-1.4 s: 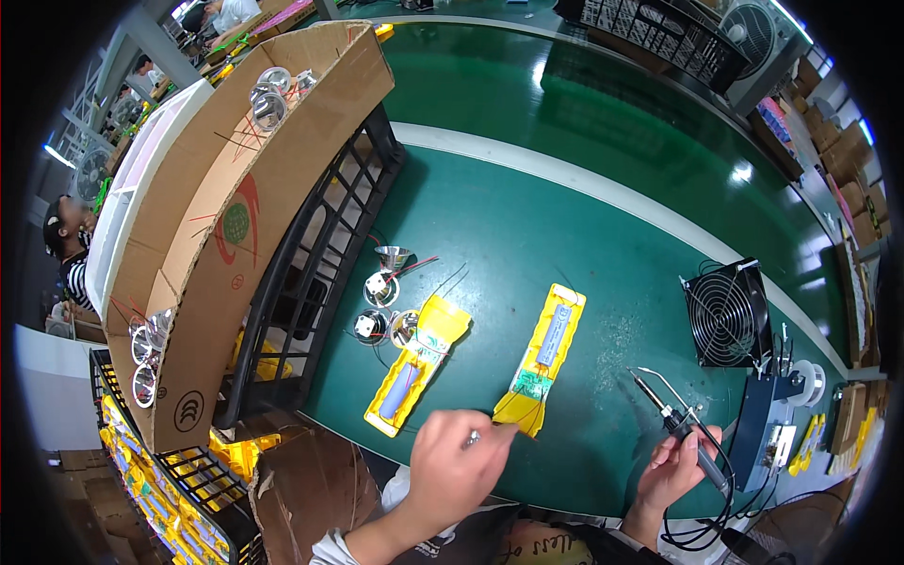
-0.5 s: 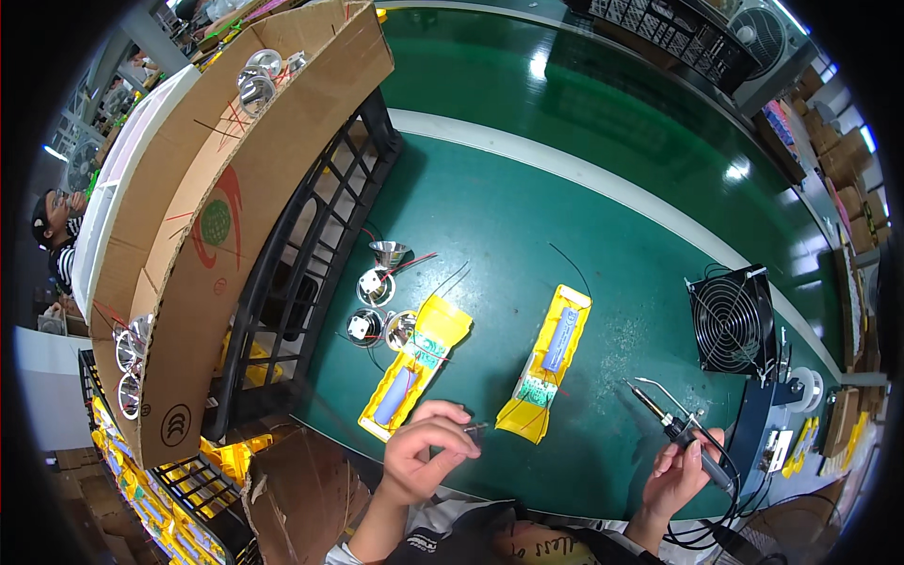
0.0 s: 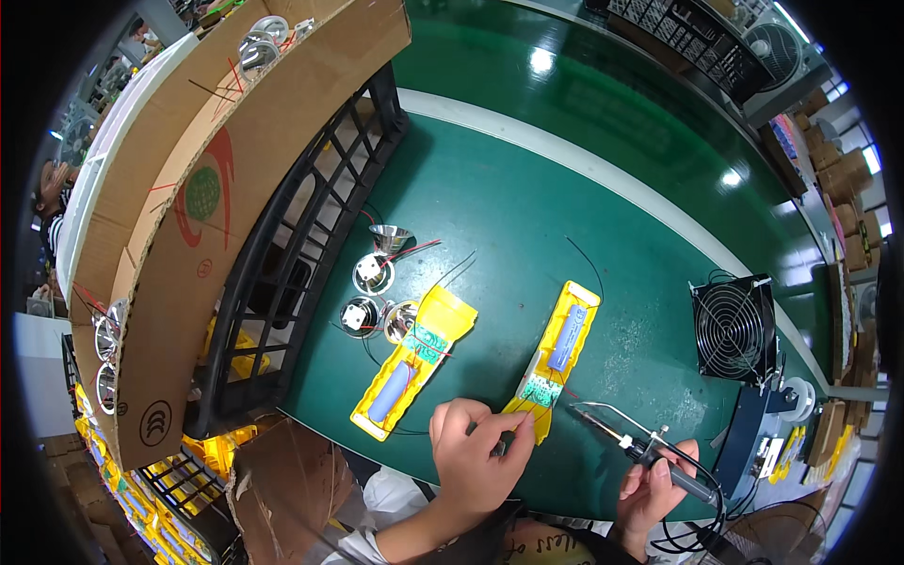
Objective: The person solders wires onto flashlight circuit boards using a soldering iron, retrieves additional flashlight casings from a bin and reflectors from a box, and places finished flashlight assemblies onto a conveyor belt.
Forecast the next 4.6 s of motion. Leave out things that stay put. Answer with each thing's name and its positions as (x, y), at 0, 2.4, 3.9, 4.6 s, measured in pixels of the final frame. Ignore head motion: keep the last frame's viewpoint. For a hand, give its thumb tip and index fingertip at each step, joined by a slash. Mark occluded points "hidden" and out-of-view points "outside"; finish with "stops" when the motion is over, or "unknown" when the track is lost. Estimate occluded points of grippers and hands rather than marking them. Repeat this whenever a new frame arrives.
soldering iron: (653, 458) (638, 452) (676, 425) (698, 435)
yellow flashlight casing: (555, 362) (556, 359) (562, 57) (565, 30)
yellow flashlight casing: (412, 362) (412, 362) hidden (467, 370)
silver reflector with wires: hidden (509, 437) hidden (549, 44)
left hand: (519, 422)/(518, 416) (532, 421)/(526, 425) (556, 80)/(533, 54) (438, 403)/(432, 368)
right hand: (664, 457)/(669, 456) (648, 453)/(659, 451) (678, 438)/(677, 441) (698, 438)/(696, 438)

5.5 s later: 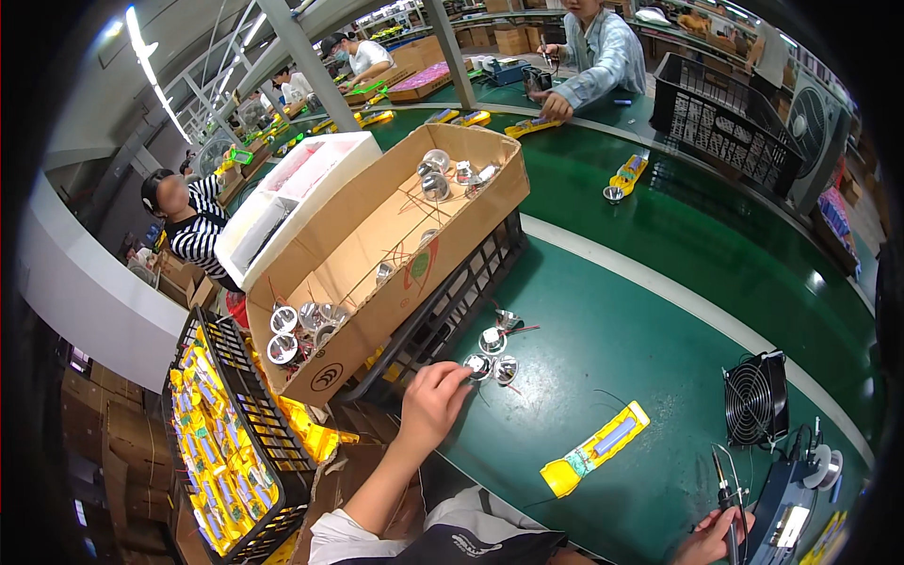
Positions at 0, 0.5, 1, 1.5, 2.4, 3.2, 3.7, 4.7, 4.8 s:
soldering iron: (727, 506) (726, 506) (690, 527) (680, 535) (694, 530) (658, 534) (636, 531) (637, 537) (640, 538)
silver reflector with wires: (504, 370) (505, 367) (532, 453) (533, 467) (552, 461) (534, 462) (538, 471) stops
left hand: (469, 388)/(468, 375) (482, 395)/(484, 385) (539, 476)/(540, 474) (566, 494)/(567, 490) (563, 504)/(563, 500) (562, 489)/(561, 487) stops
right hand: (731, 506)/(733, 510) (731, 511)/(730, 512) (699, 531)/(702, 530) (686, 537)/(690, 539) (700, 528)/(701, 531) (667, 536)/(675, 537) (635, 533)/(652, 533) (639, 536)/(655, 535) (642, 540)/(658, 537)

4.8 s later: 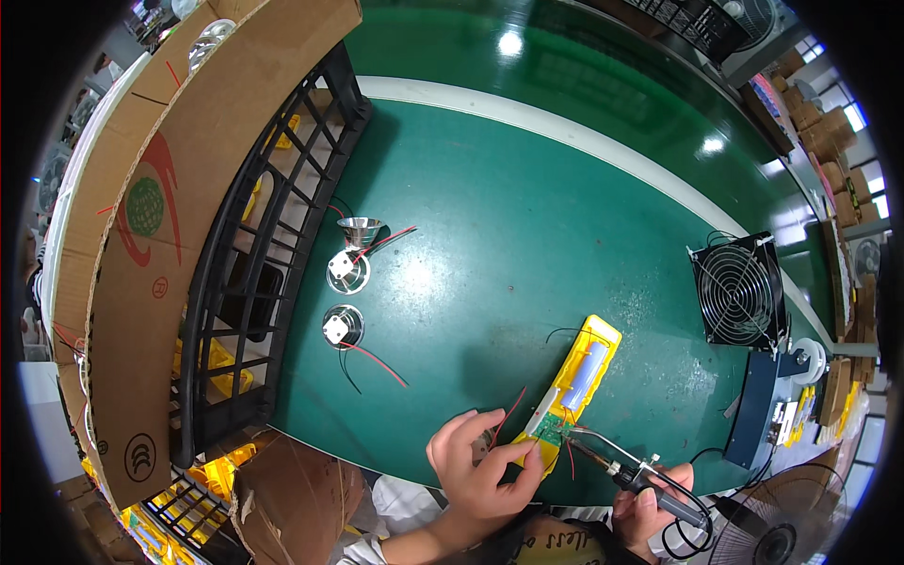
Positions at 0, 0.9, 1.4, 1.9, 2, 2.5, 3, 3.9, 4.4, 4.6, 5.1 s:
soldering iron: (638, 483) (648, 476) (639, 481) (640, 482) (640, 481) (640, 481) (644, 483) (646, 483) (647, 484) (647, 480) (694, 447)
yellow flashlight casing: (568, 394) (568, 394) (568, 394) (568, 394) (568, 394) (568, 394) (568, 394) (568, 394) (568, 394) (565, 395) (567, 318)
silver reflector with wires: (480, 444) hidden hidden hidden hidden hidden hidden hidden hidden hidden (507, 408)
left hand: (526, 447)/(525, 452) (503, 442)/(504, 440) (522, 464)/(522, 469) (521, 467)/(523, 470) (522, 467)/(524, 470) (523, 466)/(525, 470) (522, 467)/(524, 470) (521, 467)/(521, 470) (526, 464)/(523, 463) (520, 460)/(518, 459) (523, 399)/(507, 377)
right hand: (645, 490)/(657, 474) (661, 483)/(665, 471) (648, 484)/(659, 473) (649, 481)/(659, 473) (648, 482)/(659, 472) (647, 486)/(660, 471) (656, 484)/(662, 474) (657, 485)/(666, 472) (660, 488)/(664, 474) (662, 487)/(667, 472) (707, 451)/(704, 448)

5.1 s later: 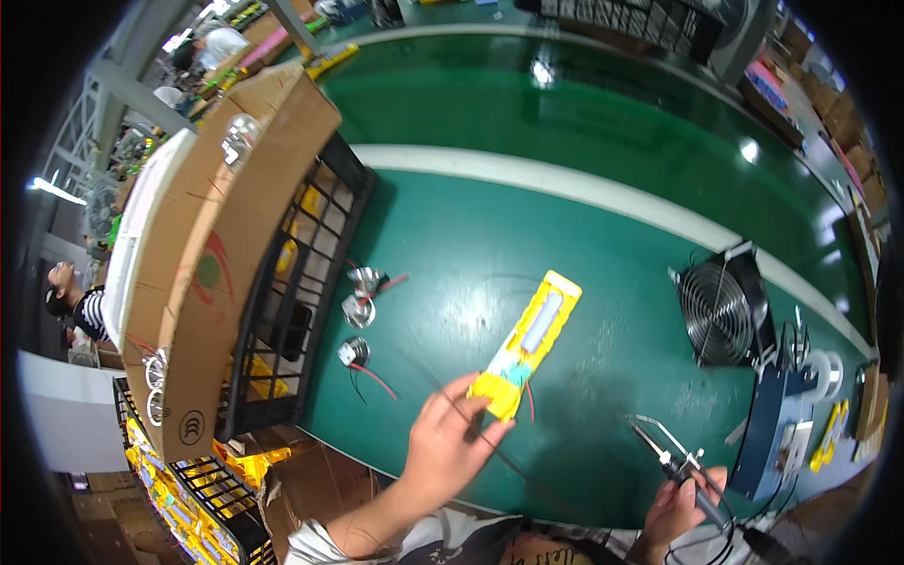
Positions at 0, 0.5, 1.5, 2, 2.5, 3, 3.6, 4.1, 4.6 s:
soldering iron: (682, 475) (676, 407) hidden hidden (691, 406) (723, 445) (699, 458) (688, 472) (641, 479)
yellow flashlight casing: (525, 346) (507, 77) (458, 64) stops
yellow flashlight casing: hidden hidden (210, 564) (207, 561) (436, 434) (562, 393) stops
silver reflector with wires: (473, 421) (455, 305) (425, 99) stops
silver reflector with wires: (353, 352) (353, 352) (353, 352) (353, 352) (353, 352) (353, 352) (349, 393) (479, 424) hidden
left hand: (503, 418)/(485, 398) (508, 108)/(488, 95) (221, 546)/(217, 560) (221, 557)/(203, 564) (451, 455)/(417, 422) (457, 413)/(436, 387) (347, 414)/(343, 413) (502, 442)/(497, 443) (521, 440)/(518, 439)
right hand: (693, 479)/(697, 476) (704, 444)/(696, 450) (622, 381)/(626, 375) (622, 370)/(627, 365) (697, 419)/(701, 415) (727, 454)/(727, 450) (709, 458)/(707, 461) (695, 477)/(699, 472) (649, 486)/(663, 476)

